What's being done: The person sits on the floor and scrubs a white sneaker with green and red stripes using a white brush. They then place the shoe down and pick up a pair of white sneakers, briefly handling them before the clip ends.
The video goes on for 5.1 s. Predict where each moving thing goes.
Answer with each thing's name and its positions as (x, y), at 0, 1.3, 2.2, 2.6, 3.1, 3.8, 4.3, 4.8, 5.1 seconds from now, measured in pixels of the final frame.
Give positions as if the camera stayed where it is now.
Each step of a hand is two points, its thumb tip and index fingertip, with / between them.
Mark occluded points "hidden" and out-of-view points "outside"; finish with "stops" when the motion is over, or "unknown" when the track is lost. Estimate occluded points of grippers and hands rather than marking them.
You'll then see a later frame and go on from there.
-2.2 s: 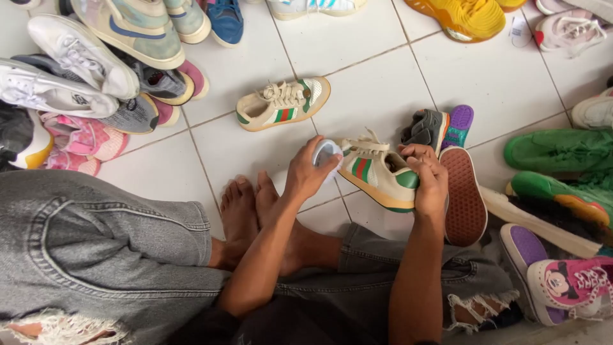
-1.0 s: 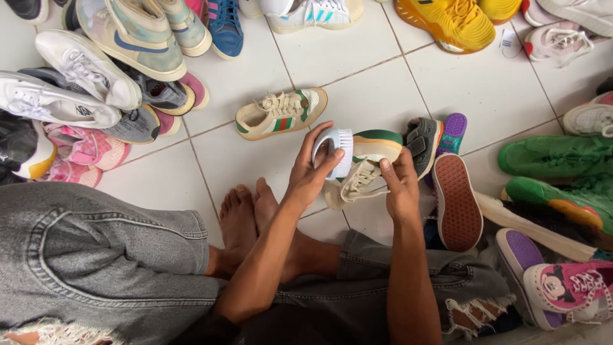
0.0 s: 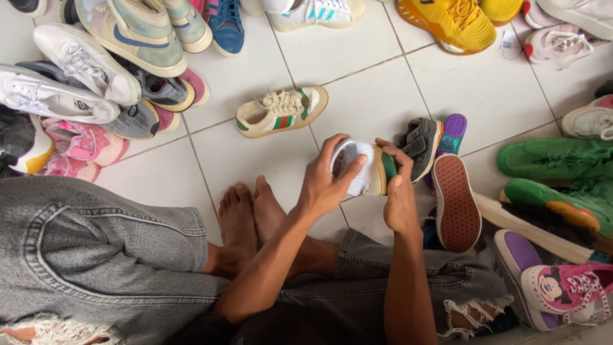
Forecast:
white scrub brush: (353, 165) (353, 167) (347, 162) (354, 165) (334, 166) (350, 168) (355, 171) (376, 176) (369, 178)
white sneaker with green and red stripes: (378, 171) (384, 158) (382, 161) (384, 160) (379, 155) (380, 153) (380, 152) (371, 156) (370, 160)
left hand: (365, 161)/(349, 137) (366, 173)/(346, 148) (361, 170)/(351, 139) (365, 172)/(353, 141) (341, 161)/(325, 147) (361, 170)/(345, 150) (367, 176)/(357, 146) (384, 186)/(385, 148) (378, 189)/(380, 150)
right hand: (400, 178)/(385, 150) (422, 158)/(425, 157) (414, 163)/(418, 151) (422, 158)/(422, 153) (420, 151)/(424, 151) (422, 150)/(426, 152) (417, 154)/(421, 154) (401, 167)/(405, 154) (414, 175)/(391, 148)

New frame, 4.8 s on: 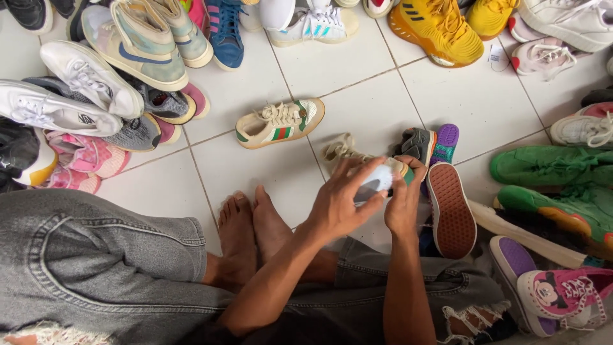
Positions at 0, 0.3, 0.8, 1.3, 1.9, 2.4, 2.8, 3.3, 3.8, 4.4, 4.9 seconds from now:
white scrub brush: (374, 182) (367, 184) (358, 178) (368, 177) (332, 168) (340, 170) (344, 169) (333, 168) (352, 168) (387, 192) (353, 170)
white sneaker with green and red stripes: (369, 163) (368, 167) (379, 187) (372, 186) (365, 186) (367, 188) (370, 187) (363, 186) (372, 189) (336, 181) (376, 191)
left hand: (382, 192)/(383, 155) (377, 194)/(378, 157) (365, 187)/(362, 147) (383, 192)/(376, 143) (344, 168)/(329, 145) (352, 167)/(339, 145) (357, 166)/(344, 143) (344, 164)/(330, 146) (365, 173)/(350, 142) (398, 204)/(398, 162) (363, 176)/(350, 144)
right hand: (398, 173)/(402, 162) (410, 181)/(388, 155) (392, 184)/(387, 150) (388, 181)/(387, 173) (397, 173)/(394, 177) (399, 176)/(397, 178) (397, 177)/(396, 179) (396, 174)/(392, 175) (389, 172)/(384, 176) (416, 175)/(387, 180) (423, 173)/(380, 176)

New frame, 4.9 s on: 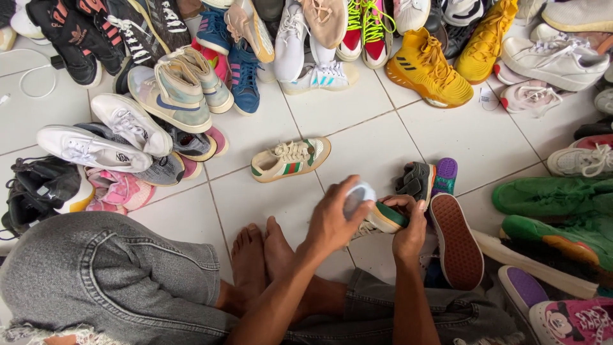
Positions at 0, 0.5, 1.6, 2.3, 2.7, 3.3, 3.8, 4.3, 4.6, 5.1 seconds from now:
white scrub brush: (359, 199) (371, 205) (368, 204) (366, 201) (371, 202) (359, 196) (363, 201) (357, 196) (370, 201) (345, 195)
white sneaker with green and red stripes: (382, 219) (387, 219) (387, 216) (387, 214) (387, 216) (379, 203) (385, 195) (378, 197) (383, 193) (380, 190)
left hand: (369, 205)/(357, 176) (383, 215)/(377, 182) (381, 212)/(371, 179) (378, 211)/(368, 176) (382, 210)/(375, 176) (372, 201)/(360, 169) (374, 215)/(375, 183) (357, 210)/(370, 183) (385, 219)/(378, 191) (358, 196)/(349, 181)
right hand: (425, 202)/(385, 205) (419, 199)/(388, 202) (419, 198)/(381, 190) (417, 197)/(380, 188) (406, 199)/(379, 184) (390, 201)/(382, 183) (373, 211)/(380, 177) (366, 210)/(377, 181) (384, 201)/(388, 184) (406, 195)/(403, 192)

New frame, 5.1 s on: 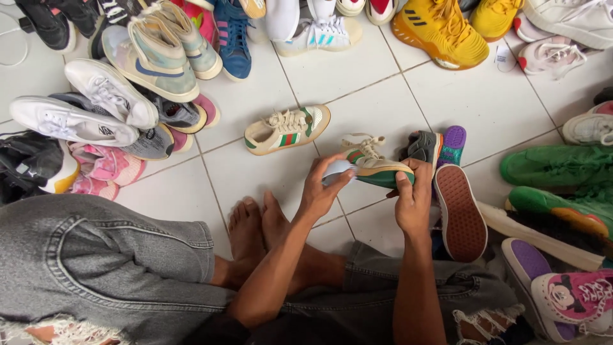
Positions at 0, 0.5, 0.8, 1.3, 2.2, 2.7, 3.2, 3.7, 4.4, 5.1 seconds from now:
white scrub brush: (338, 172) (336, 169) (329, 171) (360, 171) (392, 192) (365, 177) (366, 176) (366, 181) (348, 177) (350, 184)
white sneaker with green and red stripes: (376, 166) (378, 166) (377, 164) (382, 175) (354, 174) (386, 188) (385, 188) (382, 189) (371, 187) (371, 189)
left hand: (352, 173)/(343, 157) (345, 169)/(336, 154) (333, 169)/(322, 155) (363, 172)/(351, 144) (409, 201)/(400, 166) (377, 180)/(365, 152) (381, 182)/(372, 152) (377, 179)/(365, 156) (351, 166)/(345, 152) (358, 176)/(348, 160)
right hand: (404, 171)/(401, 167) (411, 171)/(406, 166) (412, 173)/(407, 168) (411, 166)/(405, 170) (400, 172)/(397, 162) (412, 170)/(385, 165) (409, 170)/(383, 164) (408, 173)/(382, 167) stops

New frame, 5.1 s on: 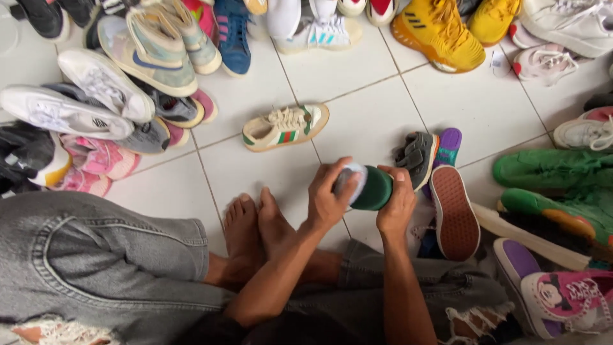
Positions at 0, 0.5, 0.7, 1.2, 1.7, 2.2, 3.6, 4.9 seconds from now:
white scrub brush: (351, 182) (340, 177) (328, 180) (333, 162) (340, 169) (365, 175) (348, 168) (347, 175)
white sneaker with green and red stripes: (372, 188) (364, 188) (363, 191) (365, 174) (372, 183) (388, 186) (373, 187) (378, 179)
left hand: (359, 175)/(349, 158) (347, 169)/(336, 155) (326, 163)/(321, 158) (322, 138)/(329, 137) (335, 151)/(338, 141) (376, 176)/(358, 148) (360, 167)/(347, 147) (358, 174)/(345, 154)
right hand: (406, 175)/(379, 168) (397, 174)/(376, 169) (393, 172)/(393, 179) (357, 204)/(375, 167) (427, 185)/(394, 196) (391, 175)/(390, 168) (393, 177)/(387, 172) (413, 169)/(401, 166)

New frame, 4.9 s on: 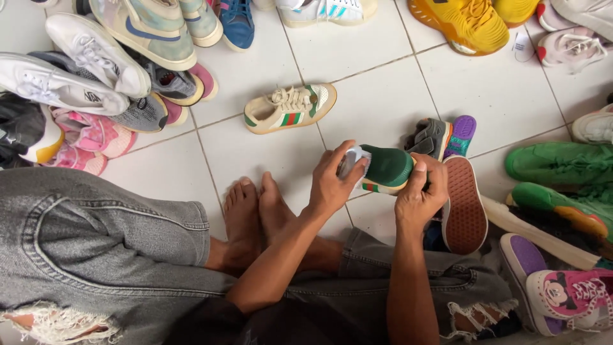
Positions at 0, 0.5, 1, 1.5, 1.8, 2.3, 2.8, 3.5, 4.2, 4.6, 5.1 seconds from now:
white scrub brush: (353, 164) (380, 169) (386, 172) (372, 164) (377, 167) (365, 167) (340, 160) (400, 189) (379, 172) (357, 177) (361, 176)
white sneaker with green and red stripes: (386, 170) (400, 168) (394, 174) (388, 180) (388, 189) (384, 192) (376, 187) (390, 178) (405, 168) (403, 170) (409, 172)
left hand: (364, 163)/(352, 142) (392, 172)/(384, 142) (404, 177)/(393, 141) (387, 168)/(374, 136) (394, 170)/(383, 136) (381, 174)/(380, 144) (353, 155)/(345, 138) (413, 206)/(430, 167) (387, 184)/(387, 159) (362, 186)/(363, 163) (367, 186)/(367, 162)
right hand: (425, 162)/(412, 157) (423, 161)/(412, 156) (416, 163)/(407, 166) (414, 162)/(399, 168) (406, 166)/(399, 175) (404, 170)/(397, 174) (404, 173)/(396, 176) (418, 171)/(406, 173) (452, 149)/(428, 151) (465, 151)/(437, 159) (474, 160)/(443, 163)

